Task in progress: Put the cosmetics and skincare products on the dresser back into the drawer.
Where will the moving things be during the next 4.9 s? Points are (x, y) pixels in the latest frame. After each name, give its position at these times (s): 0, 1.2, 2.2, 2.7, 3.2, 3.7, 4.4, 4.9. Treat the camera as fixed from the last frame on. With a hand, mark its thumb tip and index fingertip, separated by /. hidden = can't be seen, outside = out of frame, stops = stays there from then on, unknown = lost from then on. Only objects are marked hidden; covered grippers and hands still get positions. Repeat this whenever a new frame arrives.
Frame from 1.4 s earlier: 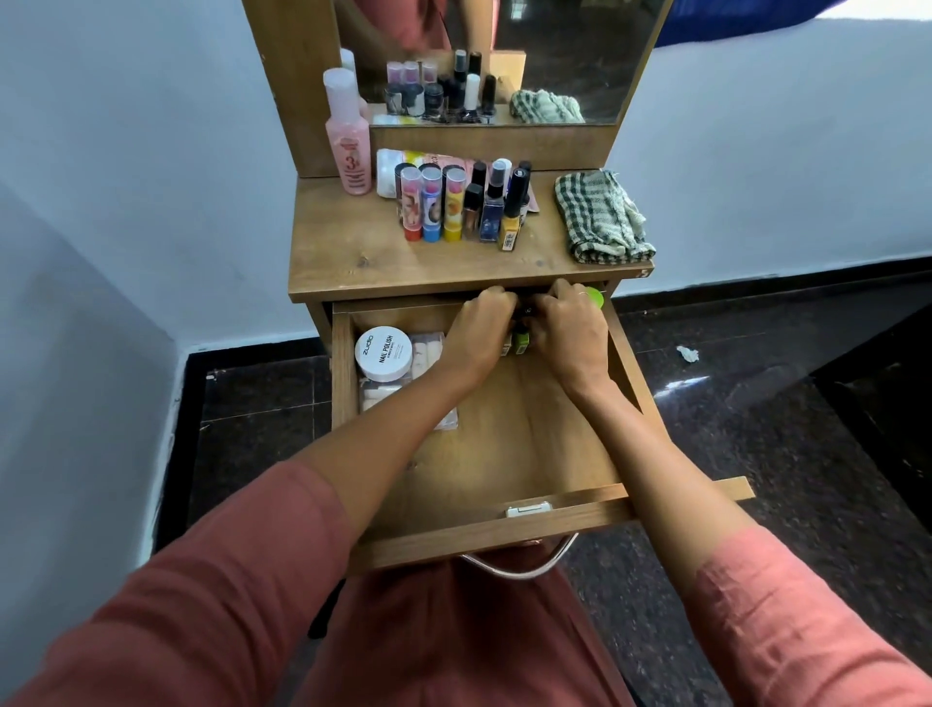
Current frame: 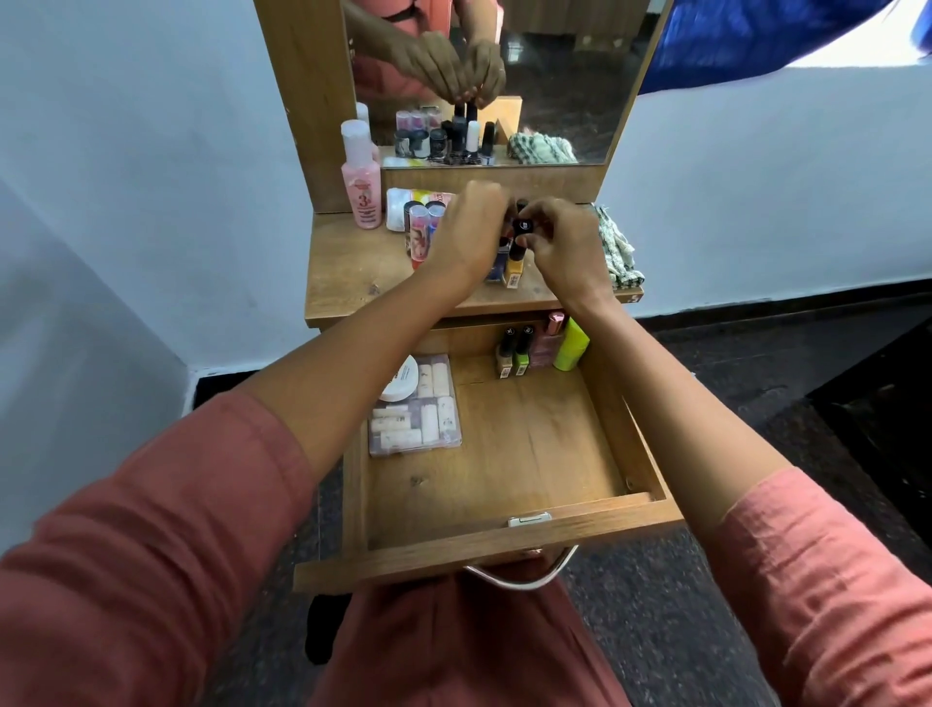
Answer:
yellow nail polish bottle: (515, 262) (488, 363) stops
blue nail polish bottle: (498, 259) (473, 358) stops
yellow lip balm tube: (454, 240) (454, 240) (454, 240) (454, 240) (458, 245) (478, 281) (460, 383) (463, 381)
small brown nail polish bottle: (471, 245) (471, 245) (471, 245) (473, 244) (472, 248) (494, 287) hidden hidden
left hand: (490, 215)/(500, 219) (470, 334)/(476, 334) (467, 323)/(474, 322) (442, 208)/(449, 192) (455, 211)/(464, 205) (484, 244)/(485, 233) (465, 365)/(463, 368) (468, 368)/(471, 359)
right hand: (531, 236)/(523, 217) (504, 344)/(495, 330) (498, 291)/(491, 286) (477, 238)/(476, 206) (483, 239)/(475, 234) (498, 267)/(496, 242) (486, 348)/(466, 333) (472, 355)/(470, 354)

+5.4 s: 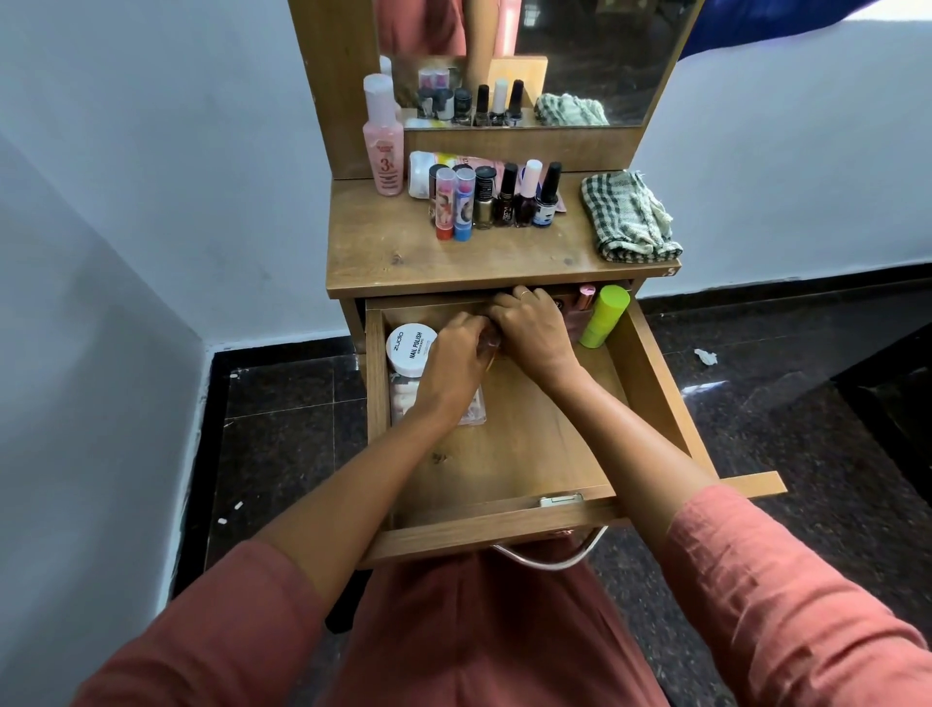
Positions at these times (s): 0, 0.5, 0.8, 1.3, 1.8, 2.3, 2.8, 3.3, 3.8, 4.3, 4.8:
red lip balm tube: (444, 206) (444, 206) (444, 206) (447, 203) (458, 213) (511, 294) (511, 342) stops
blue lip balm tube: (463, 206) (463, 206) (463, 206) (466, 206) (474, 214) (532, 292) (525, 344) stops
left hand: (489, 339)/(488, 334) (490, 334)/(489, 322) (489, 335)/(490, 320) (452, 226)/(456, 189) (461, 188)/(463, 169) (519, 268)/(519, 249) (512, 327)/(505, 326) (509, 325)/(504, 320) (507, 303)/(511, 289) (439, 191)/(441, 146) (435, 189)/(438, 182)
right hand: (501, 369)/(501, 357) (501, 321)/(484, 312) (511, 319)/(489, 293) (491, 221)/(481, 193) (490, 208)/(477, 187) (541, 274)/(532, 249) (543, 341)/(525, 323) (530, 344)/(521, 325) (538, 314)/(525, 303) (482, 187)/(465, 145) (471, 190)/(461, 170)

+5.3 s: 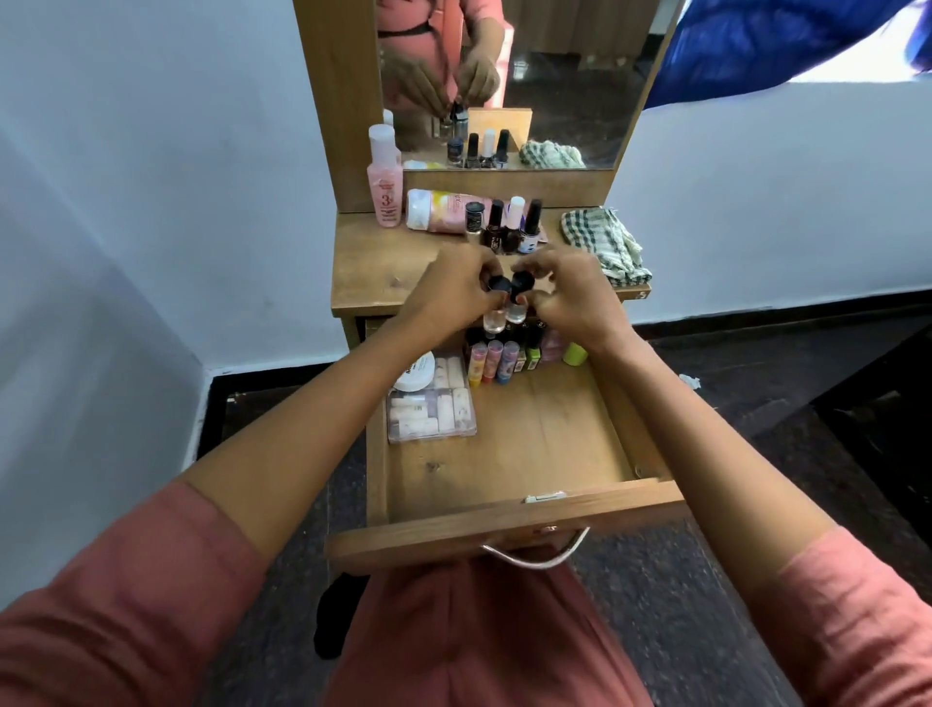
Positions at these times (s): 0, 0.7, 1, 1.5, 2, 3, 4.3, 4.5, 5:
bronze glitter nail polish bottle: (495, 305) (532, 363) (529, 369) stops
silver glitter nail polish bottle: (518, 299) (549, 361) stops
gold glitter nail polish bottle: (473, 223) (473, 223) (473, 223) (473, 223) (473, 223) (490, 249) hidden hidden (562, 362)
dark maroon nail polish with black cap: (494, 227) (494, 227) (494, 227) (494, 227) (494, 227) (506, 251) (576, 365) stops
left hand: (500, 291)/(499, 274) (538, 350)/(528, 334) (534, 350)/(524, 331) (535, 354)/(528, 335) (523, 278)/(520, 272) (484, 231)/(498, 227) (565, 339)/(559, 331) (566, 339)/(559, 328) (569, 329)/(567, 317)
right hand: (525, 293)/(514, 264) (552, 369)/(547, 349) (553, 372)/(543, 353) (556, 368)/(541, 347) (542, 287)/(531, 284) (526, 234)/(504, 221) (595, 356)/(576, 347) (594, 355)/(577, 347) (597, 337)/(585, 333)

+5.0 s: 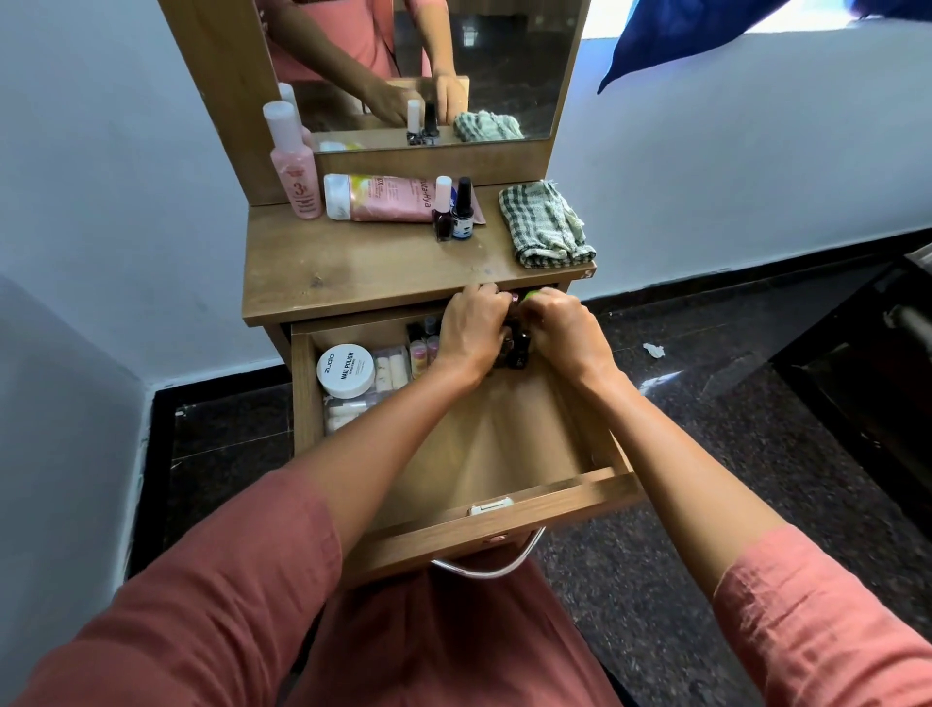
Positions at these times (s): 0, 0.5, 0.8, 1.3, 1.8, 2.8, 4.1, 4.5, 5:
dark nail polish with white cap: (443, 208) (443, 208) (445, 207) (488, 246) (539, 328) (540, 343) stops
black nail polish with white label: (463, 211) (463, 211) (461, 211) (511, 251) (556, 342) (547, 361) stops
pink Vaseline lotion tube: (400, 200) (400, 200) (400, 200) (400, 200) (400, 200) (400, 200) (400, 200) (385, 182) (391, 220)
left hand: (505, 311)/(502, 298) (420, 176)/(433, 149) (435, 183)/(438, 181) (492, 228)/(489, 217) (541, 309)/(544, 309) (535, 324)/(529, 320) (372, 218)/(361, 186) (342, 188)/(324, 177) (334, 212)/(312, 214)
right hand: (535, 317)/(523, 313) (476, 194)/(467, 153) (470, 198)/(459, 183) (518, 237)/(511, 212) (562, 332)/(555, 317) (556, 356)/(553, 339) (465, 215)/(466, 212) (444, 185)/(462, 186) (461, 210)/(483, 208)

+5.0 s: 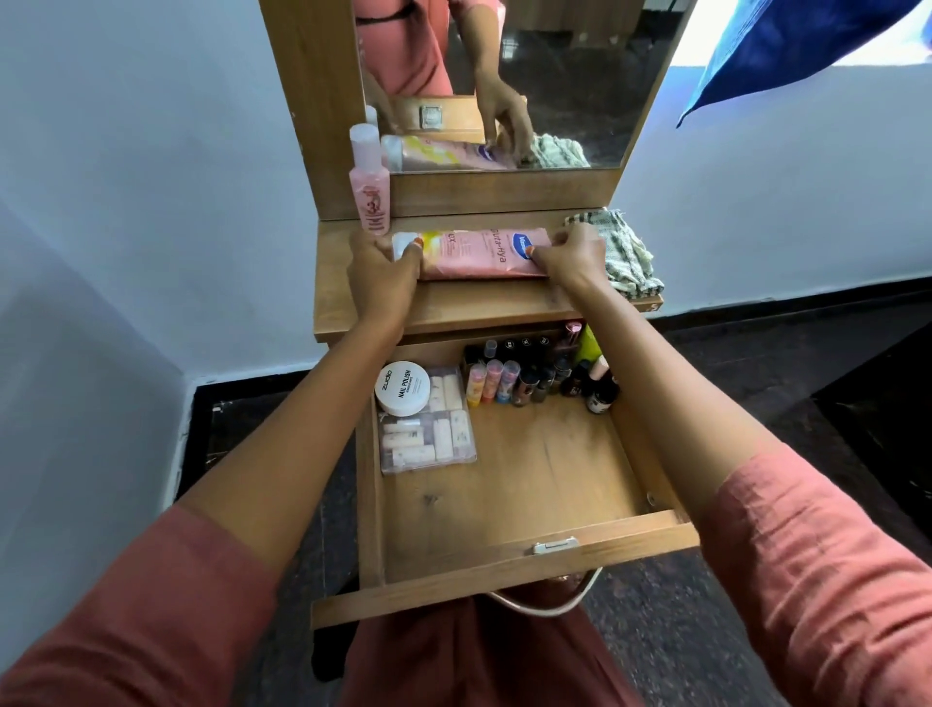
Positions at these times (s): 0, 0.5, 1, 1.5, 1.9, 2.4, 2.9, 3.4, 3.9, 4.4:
pink Vaseline lotion tube: (473, 254) (514, 387) (555, 487) (555, 499) (559, 506) (568, 506) stops
pink bottle with white cap: (370, 182) (370, 182) (370, 182) (370, 182) (370, 182) (370, 182) (371, 181) (387, 205) (480, 310) (557, 420)
left hand: (411, 239)/(389, 240) (442, 361)/(416, 348) (507, 490)/(485, 460) (513, 516)/(487, 477) (525, 510)/(500, 483) (476, 377)/(477, 364) (378, 195)/(357, 181) (385, 204)/(370, 194) (483, 310)/(464, 281) (551, 400)/(536, 381)
right hand: (534, 242)/(554, 239) (568, 386)/(578, 360) (606, 479)/(613, 460) (612, 457)/(608, 441) (616, 461)/(606, 449) (527, 357)/(515, 352) (385, 209)/(396, 183) (395, 218)/(401, 192) (490, 324)/(479, 283) (577, 416)/(553, 392)

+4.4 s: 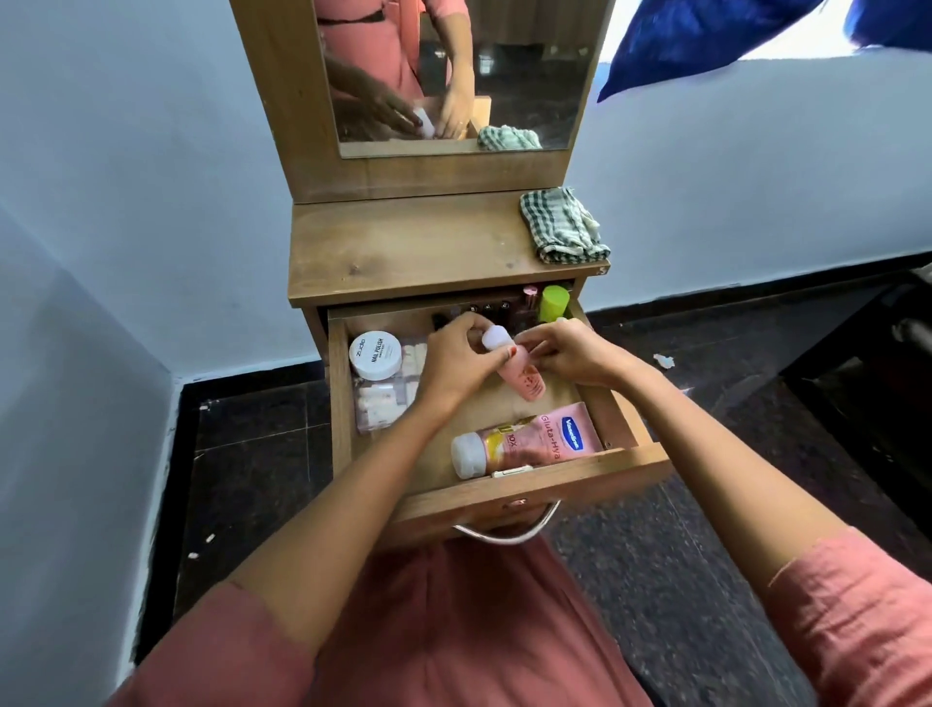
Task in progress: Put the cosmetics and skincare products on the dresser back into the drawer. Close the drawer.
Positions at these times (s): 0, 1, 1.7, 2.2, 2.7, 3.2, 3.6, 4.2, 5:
pink bottle with white cap: (514, 363) (539, 402) (546, 415) (546, 415) (546, 415) (546, 415) (546, 415) hidden hidden
wooden drawer with metal handle: (481, 415) (481, 415) (481, 415) (481, 415) (481, 419) (473, 380) (467, 344) (459, 316) (449, 314)
left hand: (509, 348)/(496, 332) (504, 398)/(499, 402) (521, 410)/(527, 400) (510, 534)/(521, 512) (498, 563)/(497, 567) (476, 489)/(482, 488) (470, 433)/(472, 428) (458, 367)/(456, 367) (437, 344)/(448, 339)
right hand: (536, 366)/(515, 348) (561, 398)/(540, 383) (557, 408)/(542, 393) (557, 531)/(541, 519) (520, 547)/(521, 542) (507, 499)/(505, 495) (501, 432)/(499, 433) (484, 365)/(482, 368) (472, 342)/(466, 340)

